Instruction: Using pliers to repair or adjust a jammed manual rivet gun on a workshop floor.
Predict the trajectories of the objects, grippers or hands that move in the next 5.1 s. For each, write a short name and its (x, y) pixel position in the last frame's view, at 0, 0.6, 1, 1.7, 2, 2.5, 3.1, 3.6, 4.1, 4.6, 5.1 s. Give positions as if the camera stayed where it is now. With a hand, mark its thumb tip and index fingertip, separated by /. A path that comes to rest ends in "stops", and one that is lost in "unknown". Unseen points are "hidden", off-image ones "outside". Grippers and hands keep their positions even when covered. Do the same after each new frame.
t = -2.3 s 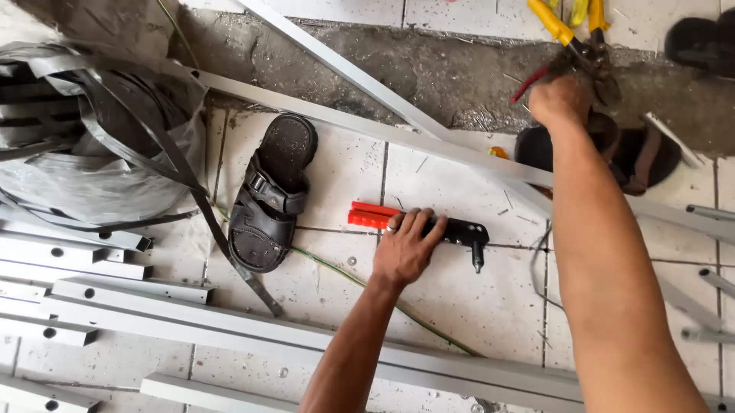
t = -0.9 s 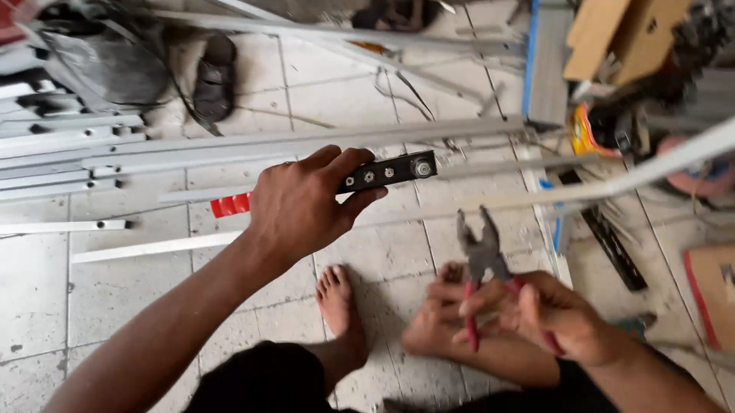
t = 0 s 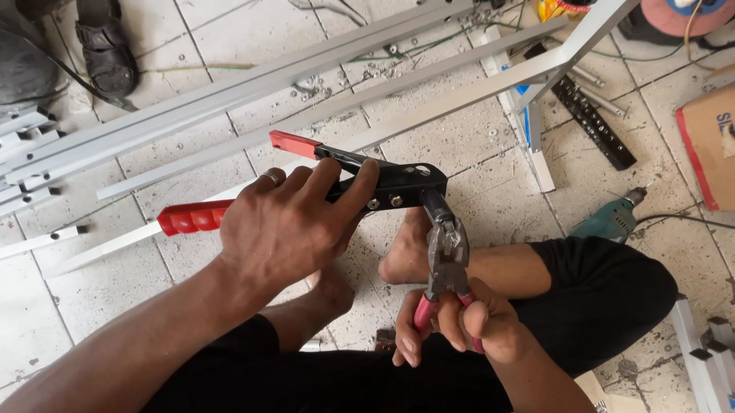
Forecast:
black rivet gun with red handles: (322, 193) (299, 193) (299, 203) (307, 197) (330, 205) (413, 211) (373, 205) (351, 196) (340, 195) (348, 212) (337, 205)
red-handled pliers: (448, 281) (435, 300) (435, 307) (466, 318) (549, 172) (490, 222) (526, 204) (469, 275) (474, 284) (498, 346) (506, 185)
small silver rivet gun nozzle: (447, 226) (433, 253) (435, 262) (418, 252) (452, 196) (438, 123) (465, 129) (486, 202) (472, 227) (420, 305) (469, 216)
left hand: (351, 185)/(370, 154) (337, 182)/(341, 179) (338, 191)/(336, 196) (335, 214)/(321, 202) (382, 240)/(353, 225) (430, 226)/(430, 210) (422, 216)/(396, 195) (387, 184)/(395, 167) (379, 179)/(393, 169) (370, 252)/(354, 236) (395, 248)/(351, 221)
right hand: (480, 307)/(464, 344) (453, 323)/(457, 348) (446, 331)/(456, 355) (482, 337)/(456, 363) (480, 214)/(488, 201) (462, 252)/(468, 247) (489, 220)/(485, 219) (499, 308)/(447, 333) (497, 311)/(475, 343) (509, 370)/(484, 378) (465, 226)/(486, 209)

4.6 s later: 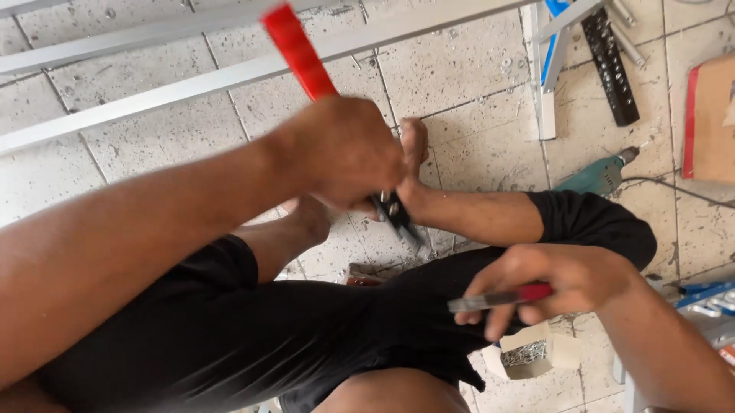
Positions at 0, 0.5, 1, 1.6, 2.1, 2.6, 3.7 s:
black rivet gun with red handles: (345, 135) (336, 125) (342, 129) (361, 147) (367, 144) (361, 148) (359, 150)
red-handled pliers: (511, 297) (560, 118) (528, 110) (519, 122) (612, 78) (673, 151) (625, 167)
small silver rivet gun nozzle: (420, 247) (502, 153) (509, 155) (512, 164) (536, 129) (535, 129) (540, 142)
left hand: (367, 185)/(350, 165) (403, 184)/(351, 147) (418, 204)/(390, 155) (423, 224)/(383, 180) (443, 209)/(389, 172) (438, 213)/(388, 174) (448, 222)/(397, 193)
right hand: (525, 323)/(489, 326) (498, 165)/(525, 146) (526, 162)/(541, 150) (518, 170)/(538, 161) (589, 138)/(569, 123) (649, 191)/(645, 142) (624, 198)/(627, 184)

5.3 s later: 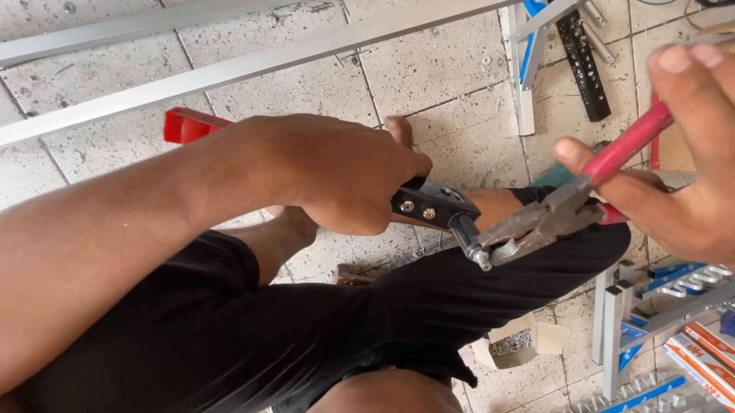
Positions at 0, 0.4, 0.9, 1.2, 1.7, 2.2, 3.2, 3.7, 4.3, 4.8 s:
black rivet gun with red handles: (333, 178) (327, 180) (324, 172) (330, 156) (366, 148) (368, 141) (360, 137) (355, 150) (361, 117) (401, 107)
red-handled pliers: (580, 195) (548, 211) (553, 206) (553, 190) (542, 170) (543, 159) (533, 139) (484, 139) (530, 114) (497, 227)
small silver rivet gun nozzle: (482, 260) (469, 263) (468, 236) (474, 206) (478, 171) (477, 163) (444, 148) (480, 90) (485, 67) (520, 166)
left hand: (370, 196)/(372, 205) (347, 208)/(367, 217) (402, 195)/(369, 210) (349, 183)/(390, 173) (364, 153)/(395, 137) (366, 149)/(394, 129) (379, 167)/(386, 142) (407, 185)/(378, 183) (407, 127)/(406, 94) (429, 124)/(466, 19)
right hand: (580, 142)/(665, 55) (543, 172)/(575, 121) (552, 161)/(566, 106) (564, 148)/(610, 124) (593, 129)/(598, 127) (572, 117)/(598, 116) (509, 148)/(484, 151) (470, 142)/(466, 161) (526, 128)/(498, 124) (502, 261)/(453, 224)

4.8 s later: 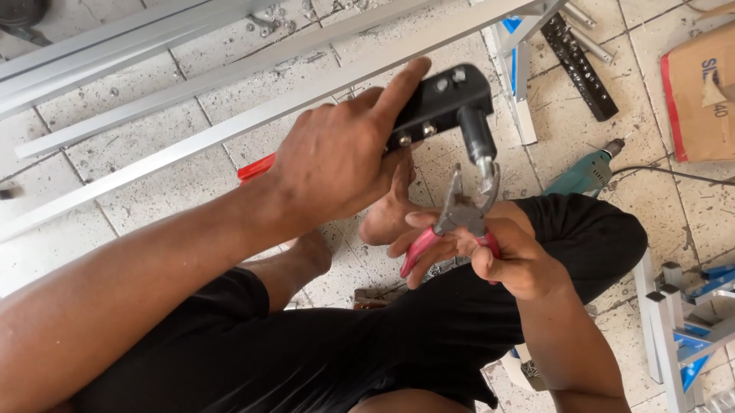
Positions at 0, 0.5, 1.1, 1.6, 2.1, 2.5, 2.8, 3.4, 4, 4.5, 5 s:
black rivet gun with red handles: (373, 132) (373, 146) (300, 154) (321, 185) (346, 215) (356, 220) (352, 224) (376, 152) (355, 151) (333, 201) (341, 159)
red-handled pliers: (459, 224) (474, 226) (444, 261) (487, 253) (569, 160) (510, 125) (516, 146) (512, 181) (477, 219) (460, 265) (486, 143)
small silver rivet gun nozzle: (486, 169) (484, 179) (433, 223) (439, 199) (450, 167) (454, 186) (450, 199) (460, 129) (476, 171) (412, 270) (418, 100)
left hand: (402, 143)/(412, 54) (400, 168)/(418, 87) (340, 161)/(374, 137) (350, 218)/(368, 208) (376, 254)/(336, 256) (380, 259)/(350, 259) (372, 263)/(336, 257) (397, 165)/(390, 149) (392, 160)/(403, 88) (343, 209)/(349, 209) (377, 172)/(370, 149)
right hand: (468, 254)/(421, 225) (477, 267)/(442, 248) (435, 283)/(417, 289) (496, 274)/(434, 262) (528, 205)/(518, 190) (454, 188)/(469, 160) (469, 194)/(473, 179) (503, 200)/(457, 204) (469, 238)/(449, 242) (485, 269)/(485, 262) (478, 162)/(492, 156)

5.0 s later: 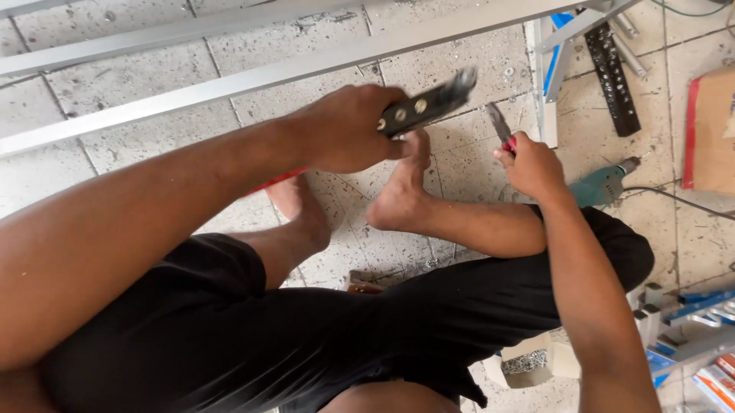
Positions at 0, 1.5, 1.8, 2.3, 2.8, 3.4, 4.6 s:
black rivet gun with red handles: (370, 130) (396, 172) (398, 171) (404, 159) (414, 135) (401, 139) (452, 127)
red-handled pliers: (505, 135) (468, 160) stops
small silver rivet gun nozzle: (470, 76) (499, 165) (521, 153) (561, 132) hidden hidden hidden
left hand: (410, 151)/(402, 124) (400, 201)/(396, 177) (406, 200)/(399, 183) (408, 191)/(408, 172) (447, 156)/(439, 117) (430, 154)/(444, 92) (456, 97)/(462, 126)
right hand: (495, 154)/(510, 151) (481, 198)/(537, 155) (533, 146)/(528, 151) (571, 128)/(567, 118) (467, 170)/(461, 165) (395, 180)/(405, 194) (477, 203)/(455, 187)

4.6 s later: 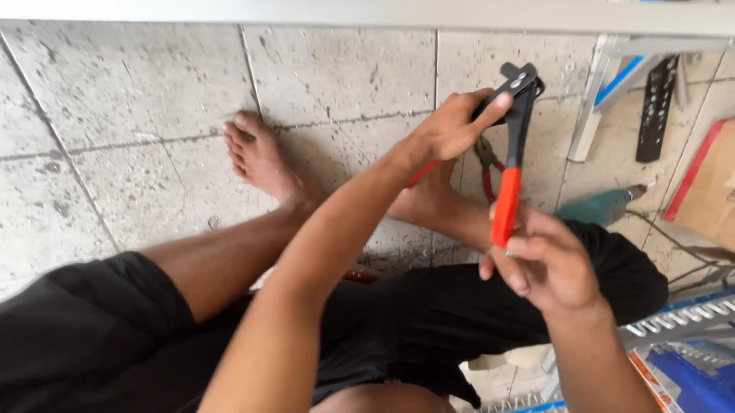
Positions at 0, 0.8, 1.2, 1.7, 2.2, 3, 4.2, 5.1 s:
black rivet gun with red handles: (496, 135) (488, 91) (481, 94) (471, 104) (508, 186) (534, 248) (496, 244) (495, 254)
small silver rivet gun nozzle: hidden (509, 165) (501, 166) hidden hidden hidden (655, 307) (651, 312)
left hand: (509, 98)/(495, 127) (475, 57)/(474, 93) (462, 56)/(466, 95) (504, 62)/(476, 86) (553, 212)/(555, 163) (571, 252)/(586, 209) (515, 231)/(559, 195) (512, 251)/(563, 209)
right hand: (516, 242)/(490, 214) (510, 151)/(491, 141) (503, 151)/(488, 147) (485, 207)/(482, 184) (460, 210)/(456, 216) (465, 218)/(463, 214) (630, 295)/(694, 318) (624, 296)/(677, 317)

